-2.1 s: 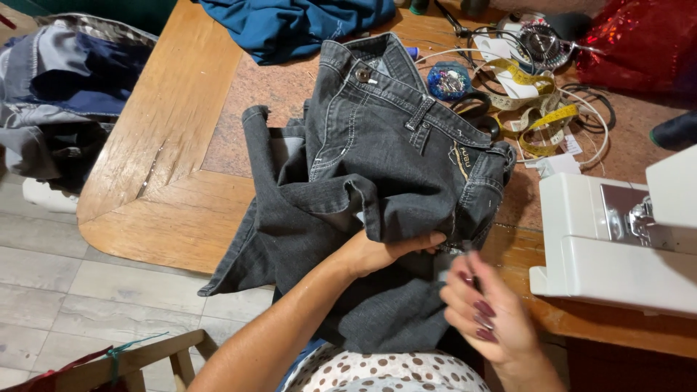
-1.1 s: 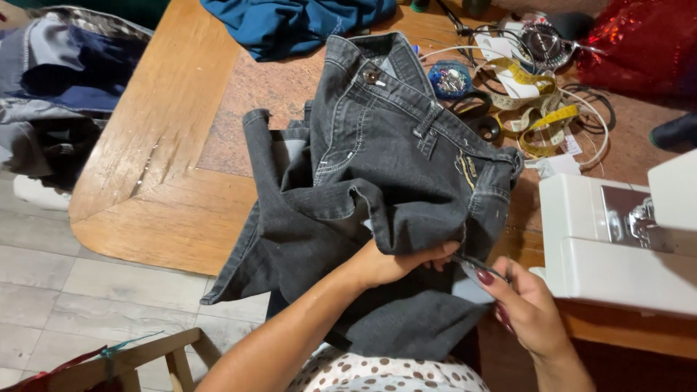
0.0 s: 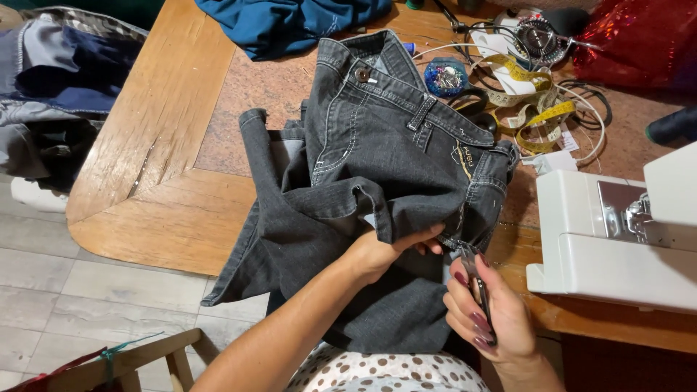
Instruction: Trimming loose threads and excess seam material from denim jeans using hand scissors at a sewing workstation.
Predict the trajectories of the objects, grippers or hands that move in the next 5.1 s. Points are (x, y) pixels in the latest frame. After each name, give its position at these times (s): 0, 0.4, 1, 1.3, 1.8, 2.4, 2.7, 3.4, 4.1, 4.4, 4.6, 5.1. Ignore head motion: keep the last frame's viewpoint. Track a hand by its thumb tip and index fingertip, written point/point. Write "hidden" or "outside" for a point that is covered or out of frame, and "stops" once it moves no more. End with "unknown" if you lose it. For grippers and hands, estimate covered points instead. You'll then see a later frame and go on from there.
small metal thread snips: (478, 289) (476, 285) (476, 280) (511, 281) (508, 274) (500, 270) (510, 302) (483, 279) (479, 274) stops
left hand: (442, 228)/(439, 242) (443, 228)/(439, 245) (445, 231)/(441, 245) (441, 226)/(440, 235) (435, 218)/(436, 226) (430, 214)/(436, 218) stops
right hand: (476, 255)/(464, 287) (476, 250)/(460, 280) (471, 245)/(467, 276) (520, 258)/(495, 264) (480, 264)/(498, 284) (473, 264)/(488, 282) (511, 275)/(483, 284) (470, 248)/(472, 271) (465, 244)/(468, 265) stops

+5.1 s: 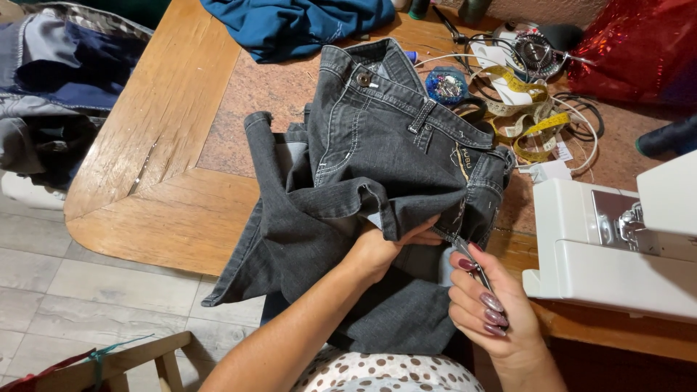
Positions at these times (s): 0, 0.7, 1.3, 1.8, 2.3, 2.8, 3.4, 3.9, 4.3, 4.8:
small metal thread snips: (480, 278) (481, 273) (488, 268) (501, 281) (525, 299) (477, 289) (477, 285) (477, 282) stops
left hand: (436, 219)/(440, 222) (436, 222)/(441, 219) (461, 240)/(458, 242) (443, 227)/(434, 251) (449, 230)/(443, 244) (449, 229)/(449, 243) (450, 230)/(450, 244) (450, 230)/(449, 243) (450, 231)/(447, 245) (451, 233)/(443, 244)
right hand: (468, 245)/(470, 268) (471, 244)/(466, 260) (460, 264)/(482, 282) (476, 277)/(482, 297) (534, 273)/(499, 271) (481, 256)/(459, 286) (481, 252)/(466, 281) (479, 250)/(464, 278) (477, 249)/(461, 275) (473, 249)/(466, 273)

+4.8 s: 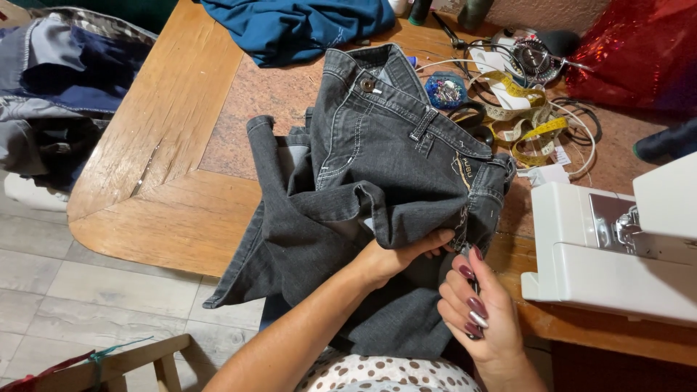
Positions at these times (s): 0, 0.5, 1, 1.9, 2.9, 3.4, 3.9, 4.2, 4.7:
small metal thread snips: (474, 281) (490, 265) (490, 276) (491, 304) (477, 292) (478, 283) (479, 280) (485, 282) (478, 291)
left hand: (451, 235)/(442, 246) (449, 231)/(448, 241) (449, 230)/(431, 260) (446, 225)/(447, 235) (447, 230)/(445, 237) (448, 236)/(447, 241) (448, 236)/(443, 242) (447, 232)/(441, 246) (444, 229)/(436, 247)
right hand: (472, 251)/(465, 275) (466, 260)/(472, 270) (472, 274)/(484, 300) (502, 271)/(459, 289) (477, 255)/(459, 277) (473, 252)/(465, 274) (475, 249)/(466, 271) (481, 254)/(475, 277) (472, 255)/(463, 284)

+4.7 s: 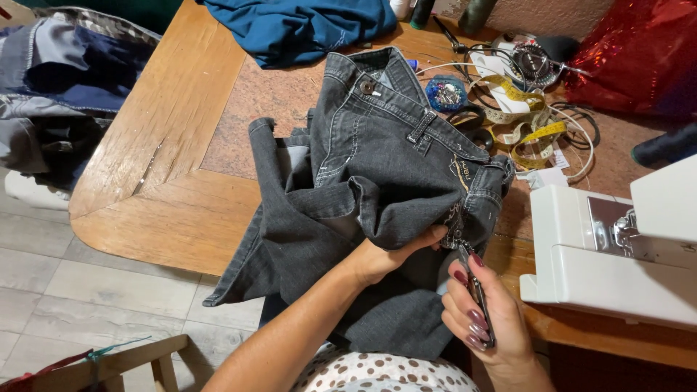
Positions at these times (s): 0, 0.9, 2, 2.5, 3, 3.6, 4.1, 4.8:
small metal thread snips: (477, 292) (473, 283) (492, 263) hidden hidden (502, 290) (493, 283) (527, 288)
left hand: (443, 229)/(435, 248) (445, 233)/(439, 246) (458, 240)/(457, 229) (443, 240)/(408, 276) (453, 231)/(440, 244) (442, 190)/(428, 194) (333, 158)/(350, 162) (442, 226)/(449, 237)
right hand: (471, 256)/(462, 284) (468, 251)/(460, 277) (467, 267)/(477, 262) (487, 283)/(503, 313) (475, 267)/(492, 292) (473, 273)/(503, 297) (458, 277)/(468, 295) (499, 281)/(521, 268)

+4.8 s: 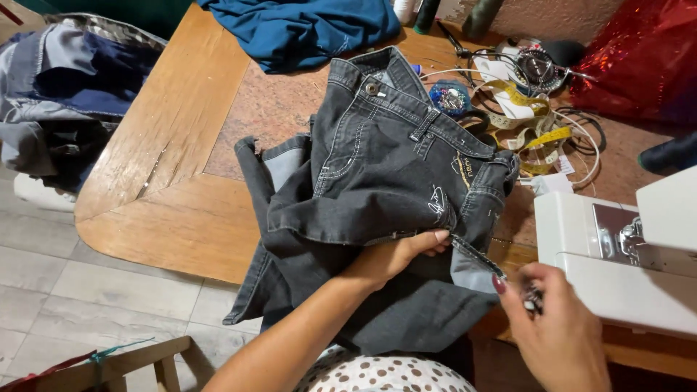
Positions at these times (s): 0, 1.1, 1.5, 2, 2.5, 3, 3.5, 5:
small metal thread snips: (530, 296) (474, 286) (474, 284) (474, 284) (483, 291) (470, 286) (467, 283) (494, 277)
left hand: (445, 233)/(451, 243) (447, 237)/(451, 248) (448, 233)/(441, 231) (449, 235)/(445, 234) (445, 232)/(449, 245) (447, 233)/(448, 246) (444, 233)/(445, 247) (461, 216)/(462, 220)
right hand: (502, 289)/(524, 275) (474, 254)/(456, 273) (470, 251)/(456, 273) (464, 253)/(459, 278) (479, 262)/(469, 286) (466, 252)/(454, 276) (465, 249)/(449, 270) (468, 259)/(483, 284)

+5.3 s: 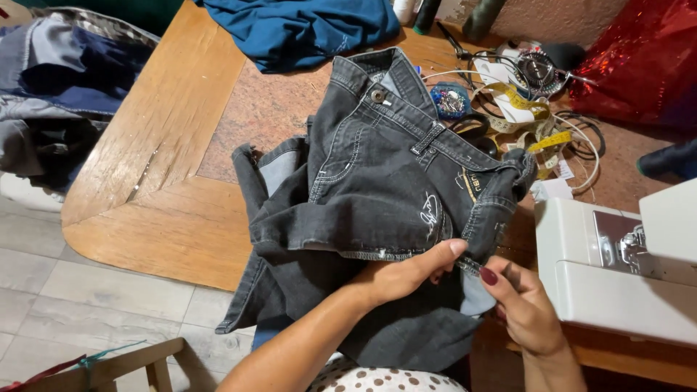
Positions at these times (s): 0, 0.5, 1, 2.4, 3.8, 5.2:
small metal thread snips: (504, 295) (520, 307) (480, 315) (471, 311) (476, 309) (480, 303)
left hand: (461, 242)/(444, 273) (447, 260)/(444, 277) (449, 255)/(438, 273) (450, 258)/(434, 272) stops
right hand: (487, 271)/(491, 294) (525, 276)/(506, 266) (472, 277)/(460, 304) (463, 273)/(449, 300) (471, 270)/(455, 294) (473, 268)/(466, 296)

